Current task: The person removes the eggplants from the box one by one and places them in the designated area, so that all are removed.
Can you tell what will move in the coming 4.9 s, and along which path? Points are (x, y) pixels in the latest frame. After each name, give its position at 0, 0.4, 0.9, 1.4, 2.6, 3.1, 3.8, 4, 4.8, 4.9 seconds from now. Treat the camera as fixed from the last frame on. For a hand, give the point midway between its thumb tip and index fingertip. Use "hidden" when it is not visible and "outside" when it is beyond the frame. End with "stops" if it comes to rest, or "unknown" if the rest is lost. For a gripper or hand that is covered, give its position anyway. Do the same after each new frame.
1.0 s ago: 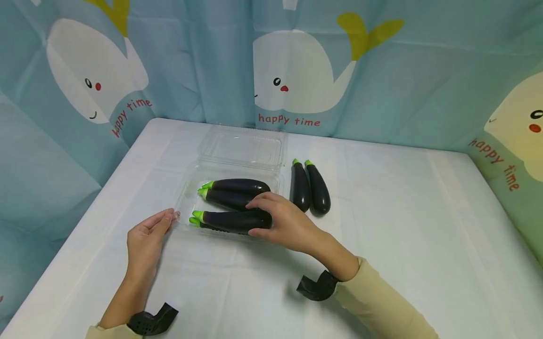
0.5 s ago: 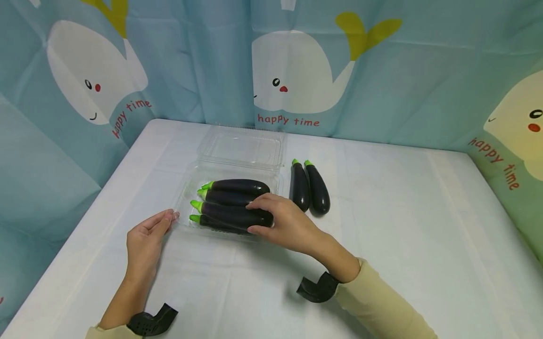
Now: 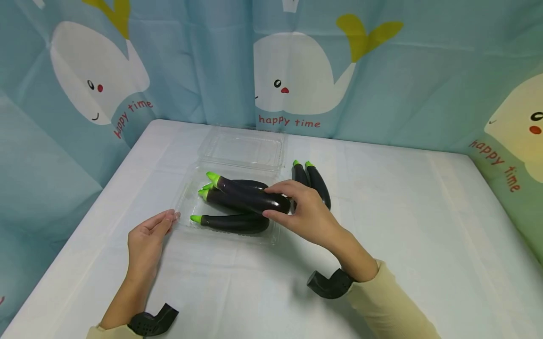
dark purple eggplant: (251, 196) (265, 188) (281, 181) (303, 178) (340, 181) (343, 182) (340, 189) stops
right hand: (275, 205) (288, 198) (307, 192) (328, 188) (361, 191) (362, 191) (359, 194) (357, 196) stops

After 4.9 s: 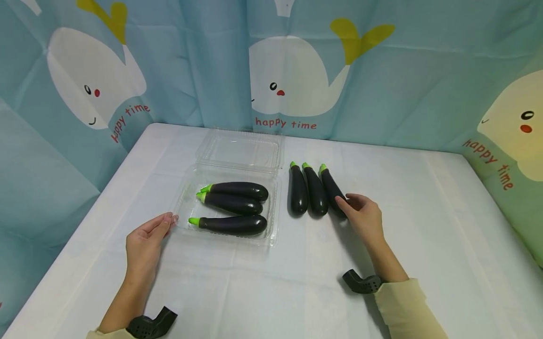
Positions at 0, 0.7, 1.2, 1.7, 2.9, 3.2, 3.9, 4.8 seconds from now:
dark purple eggplant: (229, 225) (229, 225) (229, 225) (229, 225) (229, 225) (229, 225) (229, 226) (229, 212)
right hand: (352, 197) (355, 195) (346, 183) (335, 177) (260, 208) (256, 215) (254, 224) (257, 218)

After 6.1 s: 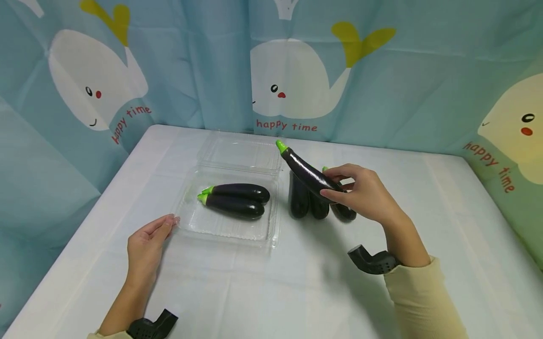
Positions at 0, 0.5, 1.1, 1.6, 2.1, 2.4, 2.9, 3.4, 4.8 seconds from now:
dark purple eggplant: (311, 175) (337, 172) (358, 185) (358, 191) (354, 193) (350, 193) (352, 193) (357, 192) hidden
right hand: (333, 186) (360, 182) (377, 191) (377, 197) (375, 199) (371, 199) (372, 198) (376, 195) (330, 178)

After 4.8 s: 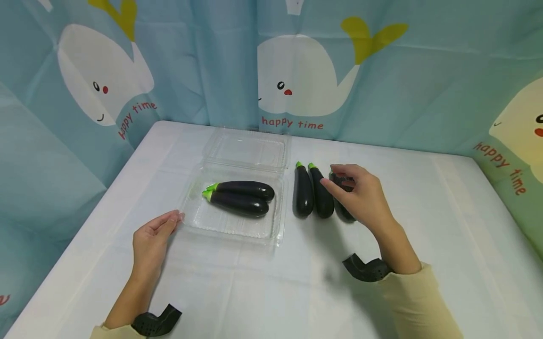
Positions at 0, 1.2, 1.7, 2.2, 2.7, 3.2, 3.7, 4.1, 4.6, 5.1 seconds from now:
dark purple eggplant: (237, 202) (237, 202) (237, 201) (236, 201) (238, 195) (259, 184) (293, 172) (315, 171) (349, 170) (382, 178)
right hand: (337, 177) (269, 202) (256, 205) (254, 207) (258, 203) (280, 192) (312, 181) (335, 179) (369, 179) (399, 184)

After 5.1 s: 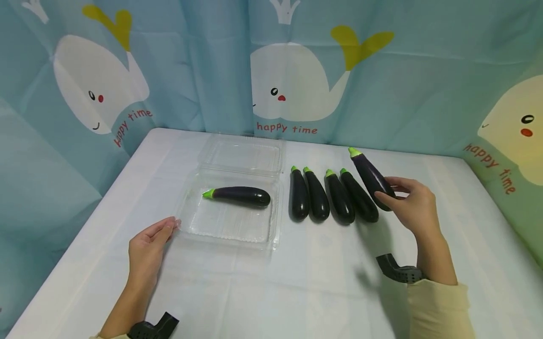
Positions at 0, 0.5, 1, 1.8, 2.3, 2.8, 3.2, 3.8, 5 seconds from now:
dark purple eggplant: (372, 179) (382, 187) (379, 194) (372, 196) (376, 199) stops
right hand: (392, 185) (400, 191) (397, 196) (389, 198) (398, 191) (386, 171) (358, 166) (299, 181) (258, 197)

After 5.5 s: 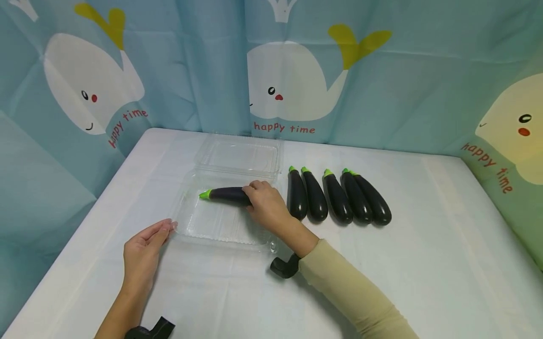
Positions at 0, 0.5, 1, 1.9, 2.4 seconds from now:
dark purple eggplant: (234, 195) (233, 184) (259, 176) (318, 170) (358, 171)
right hand: (256, 198) (259, 191) (284, 184) (339, 179) (379, 181)

